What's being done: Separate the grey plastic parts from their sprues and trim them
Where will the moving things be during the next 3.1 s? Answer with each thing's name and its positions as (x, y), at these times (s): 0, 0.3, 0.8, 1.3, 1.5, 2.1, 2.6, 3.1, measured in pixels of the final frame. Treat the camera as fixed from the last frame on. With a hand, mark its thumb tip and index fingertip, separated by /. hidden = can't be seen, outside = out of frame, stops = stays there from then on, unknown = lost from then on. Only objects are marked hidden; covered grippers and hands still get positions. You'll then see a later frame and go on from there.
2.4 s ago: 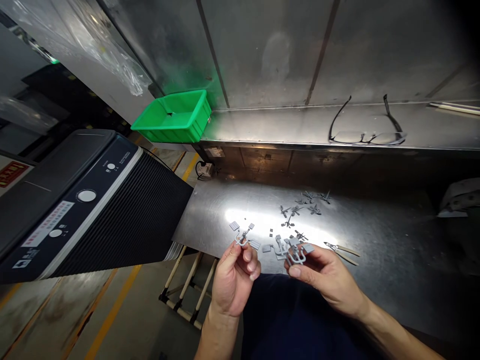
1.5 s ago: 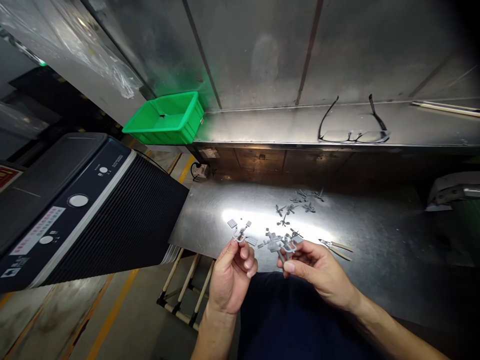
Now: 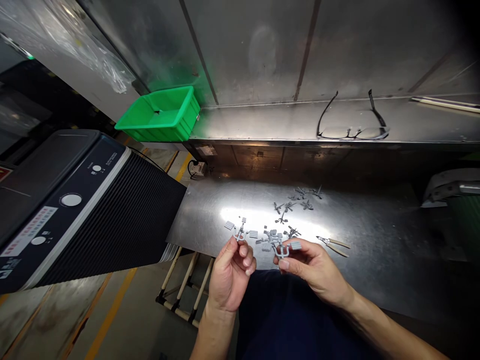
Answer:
grey plastic sprue with square tabs: (241, 230) (230, 227) (259, 235) (274, 207) stops
grey plastic sprue with long stem: (292, 232) (292, 232) (292, 232) (292, 216) (296, 215) (301, 218) stops
grey plastic sprue with rectangular parts: (269, 239) (284, 240) (285, 241) (290, 232) (290, 232) (288, 231) (275, 223) (272, 232)
grey plastic sprue with rectangular parts: (286, 249) (288, 243) (288, 245) (294, 234) (294, 234) (291, 233) (278, 227) (274, 238)
left hand: (237, 239)/(240, 245) (229, 237)/(232, 241) (252, 235)/(253, 241) (266, 210)/(264, 211) (268, 229)/(265, 221) (273, 237)/(271, 225) (279, 231)/(273, 221) (264, 236)/(267, 230)
right hand: (277, 263)/(276, 256) (288, 252)/(290, 248) (291, 247)/(291, 246) (290, 218)/(290, 217) (296, 223)/(297, 220) (293, 232)/(291, 231) (285, 224)/(280, 226) (287, 238)/(278, 240)

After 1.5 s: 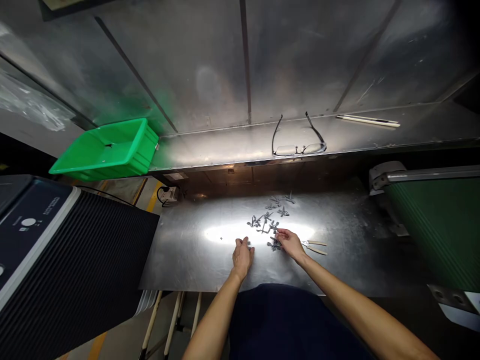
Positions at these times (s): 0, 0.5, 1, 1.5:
grey plastic sprue with rectangular parts: (273, 244) (271, 244) (255, 243) (249, 259)
grey plastic sprue with rectangular parts: (277, 246) (274, 246) (258, 246) (252, 266)
left hand: (252, 247)/(248, 238) (258, 254)/(254, 242) (259, 252)/(253, 241) (241, 268)/(244, 257)
right hand: (276, 235)/(277, 231) (275, 244)/(273, 244) (264, 242)/(261, 243) (263, 264)/(256, 267)

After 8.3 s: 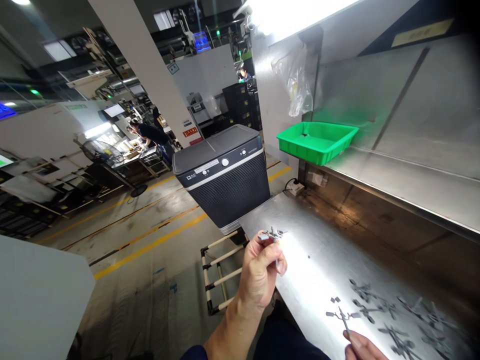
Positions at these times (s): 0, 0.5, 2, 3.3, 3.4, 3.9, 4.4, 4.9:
cream-handled side cutters: hidden hidden outside outside outside outside outside (403, 346)
grey plastic sprue with rectangular parts: (273, 234) (291, 245) (334, 288) (328, 297) (328, 304) (340, 309) (348, 314) (356, 320)
grey plastic sprue with rectangular parts: (269, 236) (294, 248) (357, 285) (374, 343) (379, 347) (383, 354) stops
left hand: (281, 245)/(274, 251) (295, 256)/(290, 259) (334, 295)/(334, 293) (336, 305)/(321, 299) (336, 313)/(322, 307) (340, 313)/(339, 313) (407, 333)/(394, 326) (392, 317)/(397, 309)

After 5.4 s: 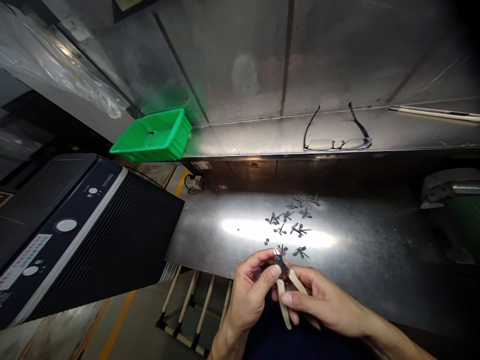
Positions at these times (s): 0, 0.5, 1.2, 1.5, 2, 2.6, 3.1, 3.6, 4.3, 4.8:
cream-handled side cutters: (287, 282) (312, 270) (304, 269) (302, 269) (296, 275) (295, 278) stops
tiny grey plastic piece: (239, 229) (239, 229) (237, 229) (245, 232) (242, 257) (249, 262) (249, 262) (249, 261) (245, 264) (251, 265)
left hand: (279, 268)/(280, 254) (251, 253)/(250, 250) (241, 228)/(241, 230) (245, 233)/(244, 230) (241, 257)/(243, 252) (245, 263)/(248, 254) (246, 261)/(249, 256) (244, 262)/(249, 254) (242, 261)/(246, 263) (249, 266)/(250, 258)
right hand: (281, 295)/(281, 303) (299, 265)/(294, 271) (293, 263)/(289, 268) (289, 261)/(287, 269) (283, 269)/(283, 275) (282, 272)/(281, 277) stops

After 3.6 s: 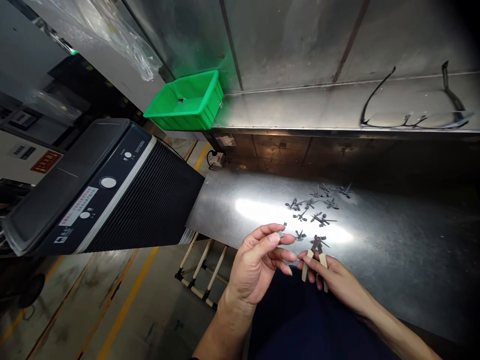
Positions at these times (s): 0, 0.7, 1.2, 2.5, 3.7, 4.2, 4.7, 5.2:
cream-handled side cutters: (315, 261) (315, 261) (314, 260) (364, 258) (365, 259) (354, 244) (369, 247) (377, 250)
grey plastic sprue with rectangular parts: (300, 235) (300, 235) (300, 235) (300, 235) (304, 231) (313, 248) (319, 254) (319, 257)
left hand: (276, 235)/(281, 228) (275, 233)/(279, 236) (283, 240)/(284, 232) (280, 240)/(279, 241) (305, 231)/(306, 233) (314, 240)/(318, 241) (310, 239)/(322, 249) (313, 244)/(324, 250)
right hand: (304, 254)/(299, 260) (303, 254)/(299, 260) (304, 253)/(299, 259) (353, 247)/(342, 252) (351, 247)/(340, 254) (334, 244)/(322, 237) (332, 250)/(326, 250) (344, 261)/(336, 268)

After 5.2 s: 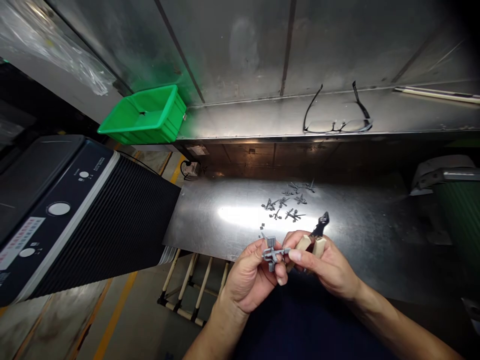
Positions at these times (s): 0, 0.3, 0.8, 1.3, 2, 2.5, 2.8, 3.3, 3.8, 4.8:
cream-handled side cutters: (315, 239) (308, 244) (304, 247) (302, 245) (304, 261) (294, 278) (291, 283) stops
grey plastic sprue with rectangular parts: (273, 254) (272, 255) (272, 255) (272, 251) (265, 247) (261, 243) (264, 245) stops
left hand: (269, 243)/(280, 247) (270, 243)/(282, 248) (270, 245)/(279, 250) (266, 243)/(275, 250) (260, 241)/(267, 244) (258, 238)/(265, 237) (261, 241)/(264, 240) (260, 241)/(264, 245) stops
right hand: (291, 254)/(288, 261) (290, 255)/(289, 267) (287, 251)/(284, 266) (285, 244)/(285, 258) (291, 273)/(285, 282) (290, 291)/(281, 309) (291, 294)/(279, 318) (290, 289)/(279, 317) (290, 287)/(281, 317) (288, 289)/(284, 319)

